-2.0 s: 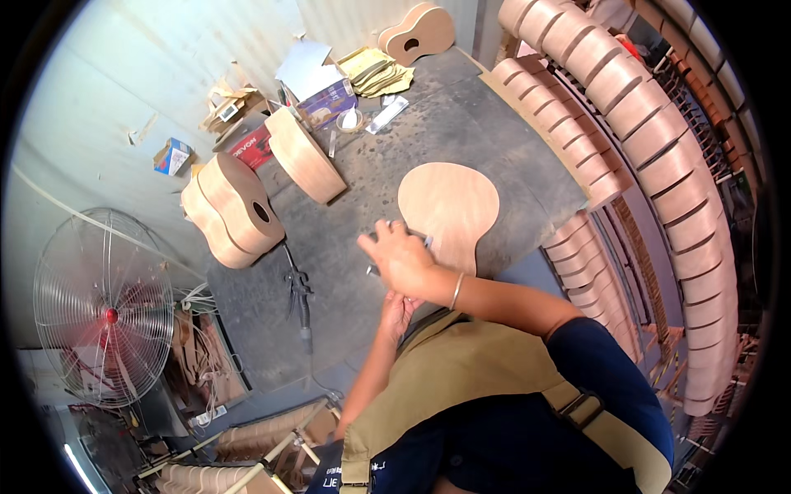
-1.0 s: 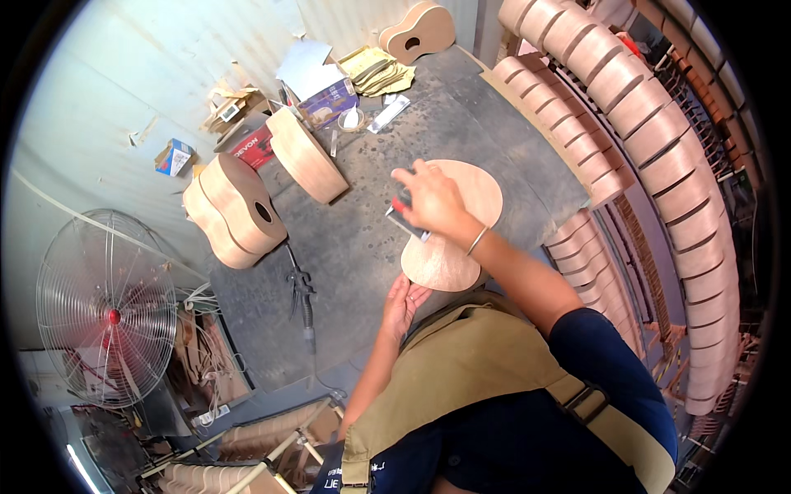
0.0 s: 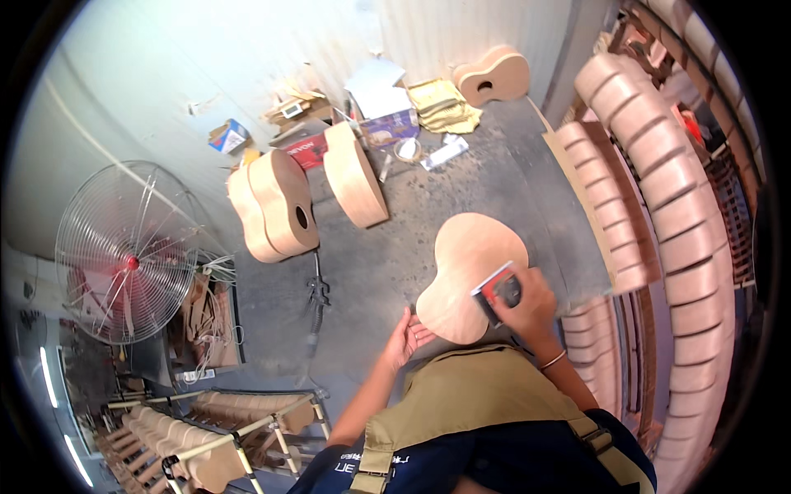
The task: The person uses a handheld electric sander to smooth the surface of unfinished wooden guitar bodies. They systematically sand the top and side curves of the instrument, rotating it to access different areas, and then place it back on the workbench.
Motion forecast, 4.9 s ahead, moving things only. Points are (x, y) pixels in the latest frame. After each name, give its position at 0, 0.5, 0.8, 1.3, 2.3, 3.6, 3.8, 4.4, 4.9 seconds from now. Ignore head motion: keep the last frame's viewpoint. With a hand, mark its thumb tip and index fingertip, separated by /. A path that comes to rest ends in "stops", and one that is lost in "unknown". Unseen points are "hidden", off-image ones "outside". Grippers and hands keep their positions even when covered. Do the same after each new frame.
red and black electric sander: (499, 293) (554, 264) (530, 263) (523, 253) (501, 274) (507, 269) (503, 265) (489, 266) (469, 263)
unfinished wooden guitar body: (470, 274) (450, 266) (459, 264) (461, 269) (423, 300) (424, 288) (425, 287) (417, 295) (390, 323)
left hand: (405, 308)/(428, 314) (425, 287)/(395, 282) (452, 293)/(413, 261) (460, 297)/(424, 261) (410, 336)/(382, 304) (453, 294)/(406, 252) (452, 299)/(408, 260) (429, 313)/(377, 281) (390, 349)/(335, 328)
right hand: (500, 297)/(510, 270) (559, 265)/(574, 235) (535, 281)/(565, 231) (524, 264)/(556, 222) (511, 268)/(530, 247) (517, 288)/(552, 240) (511, 281)/(544, 234) (500, 261)/(520, 237) (476, 257)/(495, 233)

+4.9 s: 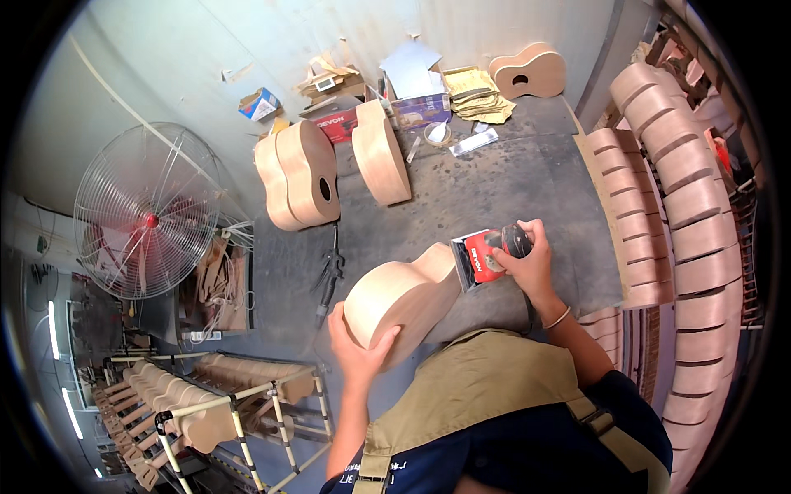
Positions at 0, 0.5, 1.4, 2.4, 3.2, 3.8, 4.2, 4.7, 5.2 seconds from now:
red and black electric sander: (488, 254) (480, 271) (543, 292) (528, 289) (529, 273) (528, 263) (550, 263) (558, 249) (538, 220)
unfinished wooden guitar body: (402, 303) (391, 322) (339, 176) (348, 163) stops
unfinished wooden guitar body: (310, 173) (310, 173) (310, 173) (310, 172) (302, 205) (410, 301) (441, 266) (489, 293) (492, 292)
left hand: (398, 328)/(347, 301) (377, 364)/(338, 337) (347, 180)/(308, 190) (328, 211)/(292, 215) (278, 217)/(253, 227) (391, 284)/(373, 249) (422, 234)/(416, 195) (497, 255)/(499, 224) (498, 257)/(495, 227)
right hand: (496, 248)/(518, 228) (487, 260)/(505, 245) (549, 292)/(574, 279) (534, 289)/(560, 268) (561, 277)/(541, 271) (563, 261)/(536, 265) (575, 271)/(566, 264) (573, 256)/(580, 254) (548, 219)/(561, 206)

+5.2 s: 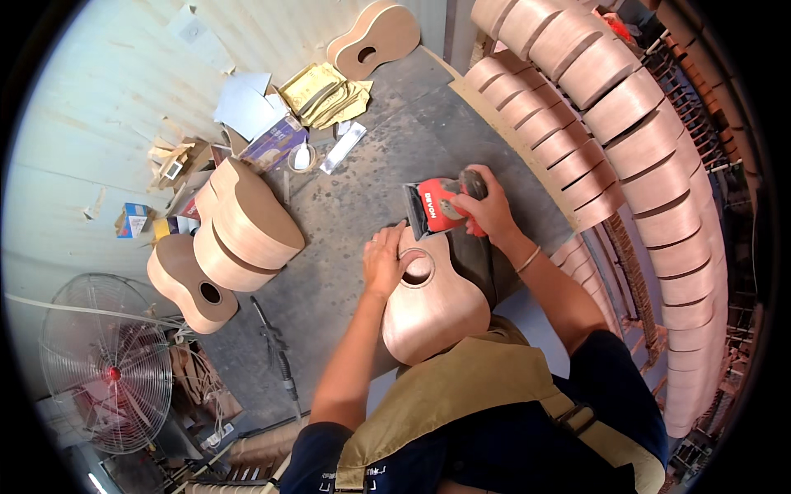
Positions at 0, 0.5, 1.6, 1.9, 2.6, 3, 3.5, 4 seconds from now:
red and black electric sander: (442, 204) (401, 208) (459, 227) (452, 217) (390, 207) (463, 215) (462, 237) (448, 246)
left hand: (421, 254)/(403, 225) (418, 255)/(388, 231) (417, 253)/(386, 217) (418, 253)/(385, 217) (420, 256)/(387, 223) (420, 254)/(412, 224) (418, 253)/(404, 225) (412, 252)/(401, 224)
right hand: (453, 198)/(462, 175) (407, 205)/(411, 172) (470, 230)/(491, 213) (459, 223)/(483, 204) (399, 202)/(406, 170) (478, 215)/(495, 202) (476, 238)/(496, 221) (464, 253)/(479, 225)

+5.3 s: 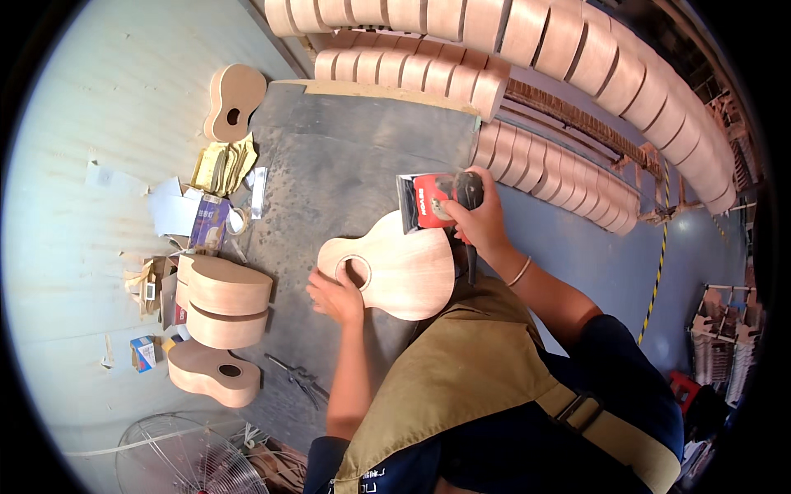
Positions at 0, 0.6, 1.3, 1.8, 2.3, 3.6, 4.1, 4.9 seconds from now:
red and black electric sander: (435, 200) (411, 196) (354, 211) (335, 243) (410, 191) (368, 208) (365, 208) (328, 218)
unfinished wooden guitar body: (393, 268) (393, 270) (396, 270) (399, 273) (395, 269) (387, 286) stops
left hand: (341, 265)/(314, 271) (341, 269)/(316, 275) (346, 273)/(319, 277) (348, 279)/(321, 278) (345, 266)/(319, 272) (402, 311)/(382, 268) stops
right hand: (445, 206)/(464, 180) (420, 193)/(430, 162) (360, 208)/(349, 179) (337, 236)/(323, 209) (419, 184)/(425, 157) (374, 201)/(368, 169) (373, 205)/(368, 170) (331, 214)/(323, 181)

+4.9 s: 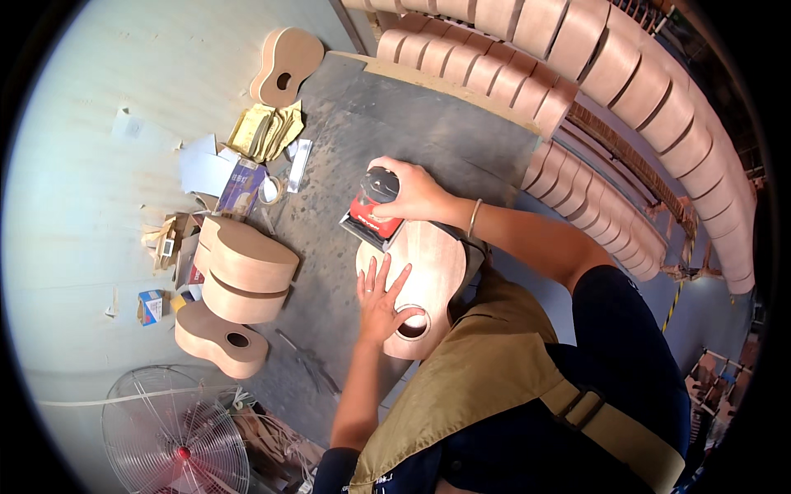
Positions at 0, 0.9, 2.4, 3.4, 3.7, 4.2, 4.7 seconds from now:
red and black electric sander: (373, 210) (420, 196) (450, 216) (506, 262) (511, 274) (509, 279) (445, 233)
unfinished wooden guitar body: (412, 284) (415, 282) (420, 271) stops
left hand: (422, 313)/(410, 267) (429, 313)/(413, 267) (441, 284)/(407, 258) (437, 278)/(405, 258) (435, 277)/(405, 260) stops
right hand: (377, 207)/(374, 171) (427, 187)/(433, 158) (457, 221)/(478, 190) (515, 270)/(535, 247) (524, 284)/(545, 265) (521, 289)/(544, 269) (458, 236)/(467, 198)

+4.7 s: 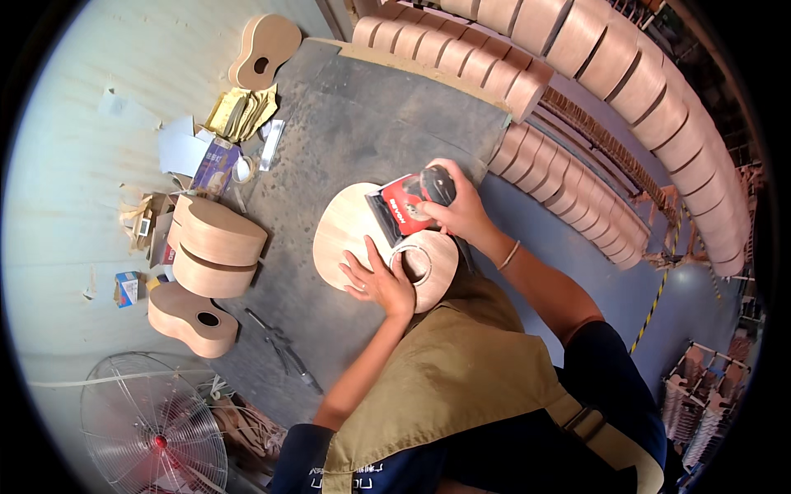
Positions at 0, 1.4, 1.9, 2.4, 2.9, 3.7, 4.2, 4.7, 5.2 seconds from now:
red and black electric sander: (408, 204) (447, 203) (383, 169) (410, 195) (333, 168) (403, 171) (293, 214) (349, 172) (406, 174)
unfinished wooden guitar body: (383, 247) (382, 245) (385, 249) (383, 248) (383, 248) (383, 248) (380, 252) (383, 252) (347, 255)
left hand: (397, 254)/(365, 237) (399, 257)/(368, 239) (406, 263)/(379, 242) (406, 262)/(381, 242) unknown
right hand: (421, 206)/(431, 169) (462, 208)/(476, 180) (391, 171)/(406, 140) (415, 201)/(435, 171) (338, 165)/(342, 134) (416, 161)/(429, 145) (292, 208)/(281, 182) (357, 172)/(352, 141) (425, 176)/(397, 136)

